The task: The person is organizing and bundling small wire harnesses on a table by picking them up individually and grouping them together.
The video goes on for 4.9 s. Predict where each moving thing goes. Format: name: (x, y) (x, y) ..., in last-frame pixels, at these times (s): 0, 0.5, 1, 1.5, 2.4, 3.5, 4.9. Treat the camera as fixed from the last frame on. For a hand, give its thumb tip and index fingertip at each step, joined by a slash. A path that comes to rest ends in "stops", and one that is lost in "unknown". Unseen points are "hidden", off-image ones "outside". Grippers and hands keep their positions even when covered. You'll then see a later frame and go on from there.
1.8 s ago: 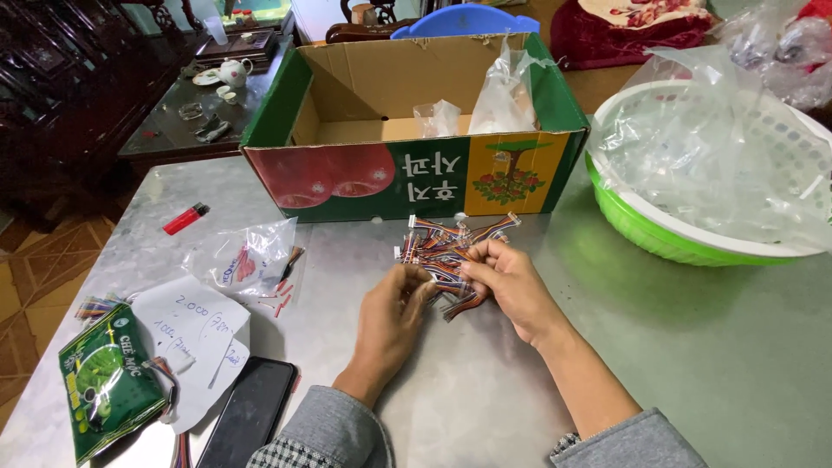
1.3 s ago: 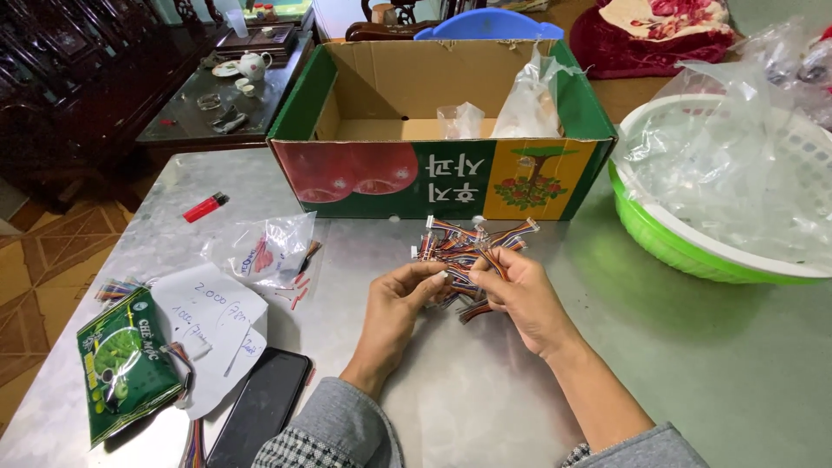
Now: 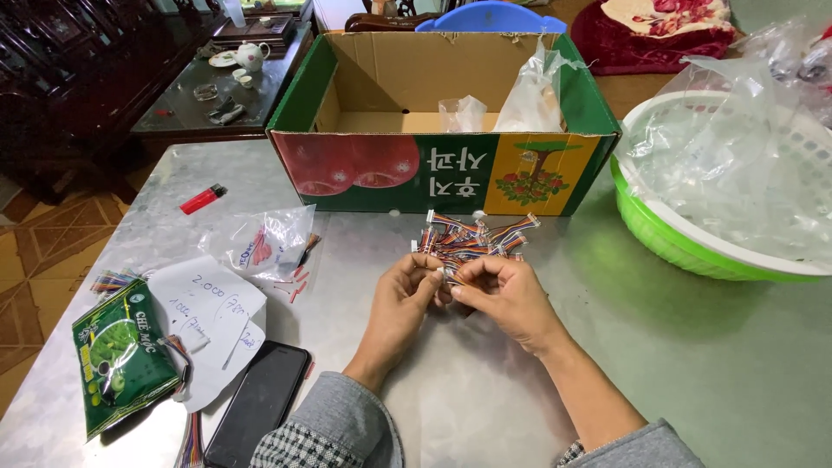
right hand: (450, 290)/(454, 280) (455, 274)/(455, 273) (460, 277)/(464, 273) (461, 283)/(468, 280) (452, 278)/(455, 276) (458, 282)/(461, 275) (446, 276)/(453, 273)

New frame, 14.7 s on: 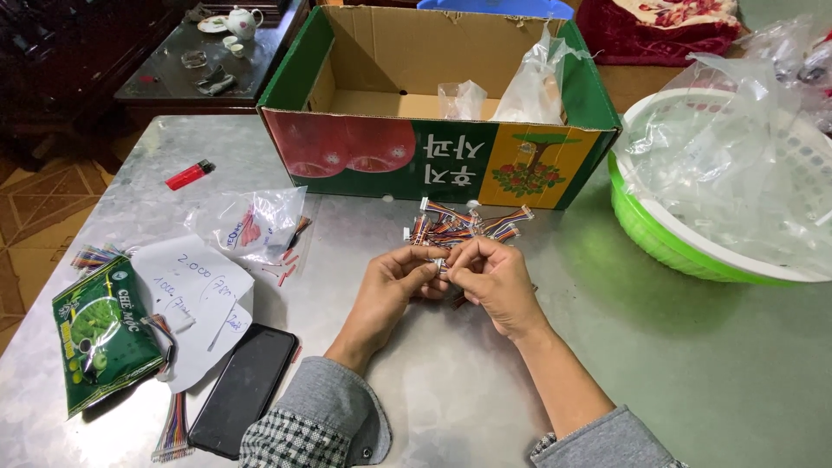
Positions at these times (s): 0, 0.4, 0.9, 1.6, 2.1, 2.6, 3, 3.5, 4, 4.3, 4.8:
multicolored wire harness with white connectors: (449, 263) (448, 270) hidden hidden hidden (560, 263) stops
multicolored wire harness with white connectors: hidden hidden (511, 272) (509, 270) (509, 260) (459, 262) (458, 262) (447, 248) (475, 246) (476, 245) (461, 257)
left hand: (436, 268)/(444, 254) (438, 267)/(445, 250) (383, 260)/(391, 244) (412, 272)/(423, 263) (421, 264)/(431, 256) (451, 278)/(454, 263) (451, 273)/(453, 267) (447, 268)/(447, 272) (447, 297)/(459, 286) (452, 294)/(452, 286) (438, 267)/(433, 249)
right hand: (443, 275)/(453, 272) (446, 269)/(453, 266) (534, 240)/(542, 235) (514, 252)/(518, 251) (503, 250)/(504, 236) (467, 247)/(464, 240) (466, 253)/(461, 249) (446, 264)/(452, 266) (473, 242)/(475, 238) (467, 256)/(472, 255) (460, 266)/(466, 262)

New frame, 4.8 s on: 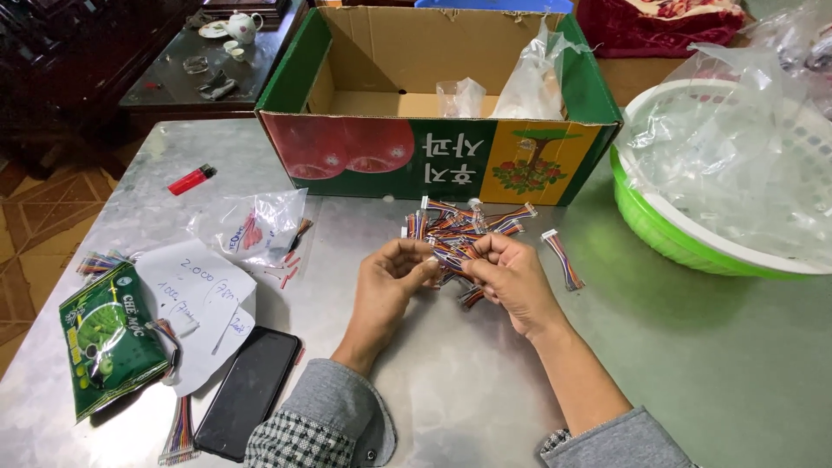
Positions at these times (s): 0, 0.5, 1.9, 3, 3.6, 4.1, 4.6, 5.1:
right hand: (461, 265)/(467, 261) (454, 264)/(460, 259) (440, 272)/(445, 265) (451, 264)/(455, 260) (449, 271)/(453, 263) (448, 271)/(452, 263) (441, 274)/(450, 266) (449, 268)/(456, 261)

